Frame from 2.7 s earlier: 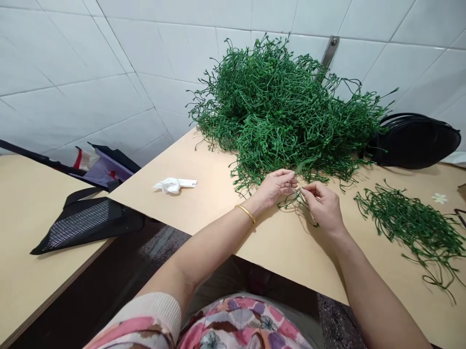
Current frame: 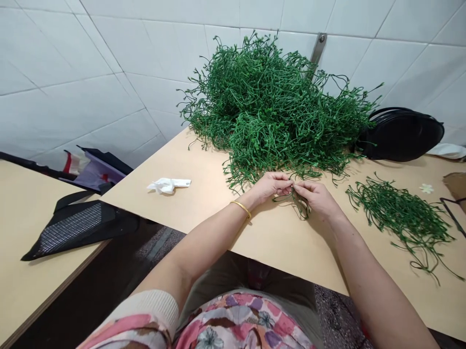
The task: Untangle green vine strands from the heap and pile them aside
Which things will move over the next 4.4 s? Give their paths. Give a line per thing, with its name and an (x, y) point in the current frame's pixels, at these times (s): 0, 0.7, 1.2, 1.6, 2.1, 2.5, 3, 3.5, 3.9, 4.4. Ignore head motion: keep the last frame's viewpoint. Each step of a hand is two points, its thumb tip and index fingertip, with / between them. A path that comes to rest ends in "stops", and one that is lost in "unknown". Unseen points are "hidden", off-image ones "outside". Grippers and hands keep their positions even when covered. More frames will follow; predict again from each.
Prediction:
small green vine sprig: (297, 198) (295, 195) (293, 193) (289, 195) (293, 200) (287, 201) (289, 199) (296, 195) (292, 193) (288, 202)
right hand: (292, 185)/(291, 190) (373, 196)/(371, 197) (296, 185)/(293, 193) (293, 185)/(292, 193) (292, 188)/(290, 193) (292, 189)/(293, 191) (295, 192)/(299, 200) (398, 194)/(412, 190) (299, 188)/(295, 189) (291, 195)/(292, 203)

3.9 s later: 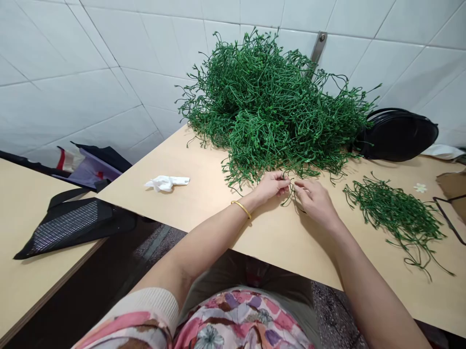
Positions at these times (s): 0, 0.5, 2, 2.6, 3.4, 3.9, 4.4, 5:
small green vine sprig: (291, 192) (287, 201) (284, 192) (313, 193) (377, 286) hidden hidden hidden
left hand: (292, 183)/(289, 184) (293, 184)/(287, 186) (285, 176)/(284, 180) (311, 199)/(305, 206) (272, 209)/(267, 216) (264, 179)/(260, 186) (272, 150)/(271, 154) (278, 158)/(281, 159)
right hand: (298, 187)/(294, 188) (290, 194)/(291, 202) (282, 222)/(279, 228) (337, 191)/(333, 194) (363, 260)/(349, 253) unknown

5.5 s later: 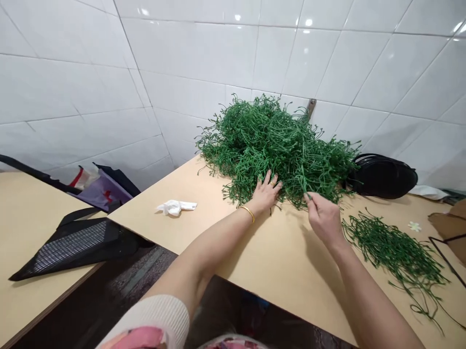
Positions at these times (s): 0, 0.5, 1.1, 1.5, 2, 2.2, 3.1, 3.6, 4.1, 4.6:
long branching green vine strand: (304, 189) (306, 198) (292, 202) (297, 186) (301, 207) (279, 206) (268, 213) (290, 243) (287, 246) (304, 268)
left hand: (278, 194)/(282, 184) (295, 191)/(293, 192) (298, 186)/(294, 181) (299, 175)/(291, 185) (297, 204)/(282, 219) (277, 205)/(269, 215) (258, 211)/(251, 222) (280, 235)/(277, 236) (275, 242)/(274, 245) (303, 265)/(304, 261)
right hand: (307, 198)/(302, 201) (313, 213)/(308, 218) (294, 215)/(291, 218) (299, 186)/(295, 175) unknown

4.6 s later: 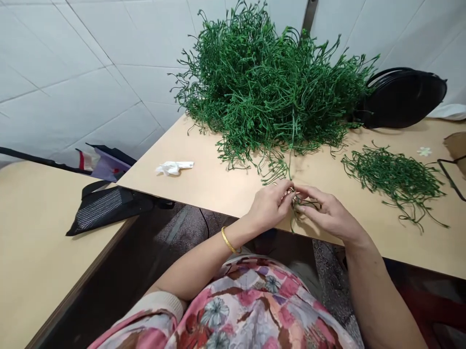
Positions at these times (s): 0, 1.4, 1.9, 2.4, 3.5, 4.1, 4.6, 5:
long branching green vine strand: (296, 198) (293, 195) (291, 191) (288, 193) (290, 195) (289, 194) (285, 188) (295, 191)
left hand: (294, 194)/(296, 192) (297, 195)/(287, 196) (286, 197)/(285, 193) (290, 196)/(285, 196) (295, 187)/(289, 193) (291, 194)/(289, 192) (288, 192)/(282, 195) (293, 195)/(291, 200)
right hand: (299, 205)/(289, 190) (325, 206)/(317, 203) (332, 179)/(320, 175) (290, 186)/(292, 198) (296, 194)/(288, 189) (296, 191)/(290, 193) (340, 163)/(336, 176) (291, 193)/(294, 197)

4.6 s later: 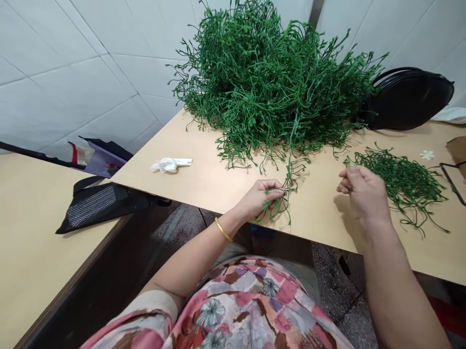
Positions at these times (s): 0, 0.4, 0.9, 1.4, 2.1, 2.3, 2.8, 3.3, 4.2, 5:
long branching green vine strand: (287, 191) (297, 194) (299, 194) (299, 190) (294, 187) (295, 190) (296, 189) (296, 186) stops
left hand: (289, 195)/(283, 198) (294, 198)/(292, 202) (305, 200)/(296, 200) (300, 194)/(291, 195) (295, 192)/(285, 193) (297, 194)/(290, 194) (291, 198)/(292, 199) (289, 195)/(291, 197) (290, 194)/(290, 195) (300, 191)/(292, 193)
right hand: (343, 167)/(339, 179) (293, 196)/(295, 200) (312, 186)/(318, 199) (307, 186)/(306, 197) (397, 153)/(385, 158) (378, 166)/(381, 161) (297, 198)/(291, 199) (296, 197)/(288, 196) (298, 194)/(291, 198) (326, 176)/(317, 187)

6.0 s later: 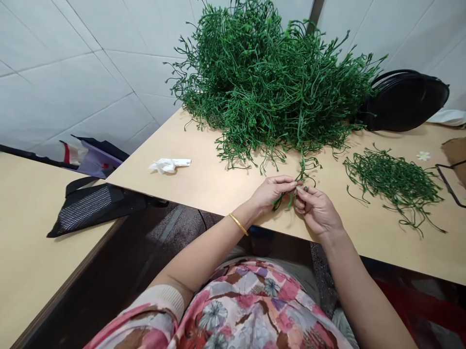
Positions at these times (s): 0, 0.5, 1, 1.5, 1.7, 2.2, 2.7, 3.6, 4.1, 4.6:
long branching green vine strand: (300, 181) (302, 182) (298, 182) (287, 176) (287, 178) (291, 181) (290, 181) (307, 182) (298, 179) (297, 178)
left hand: (300, 185)/(298, 185) (301, 186)/(299, 186) (302, 185)/(295, 189) (294, 175)/(288, 181) (292, 174)/(289, 178) (299, 179)/(295, 181) (297, 179)/(290, 182) (311, 182)/(305, 178) (304, 171)/(296, 174) (303, 173)/(296, 173)

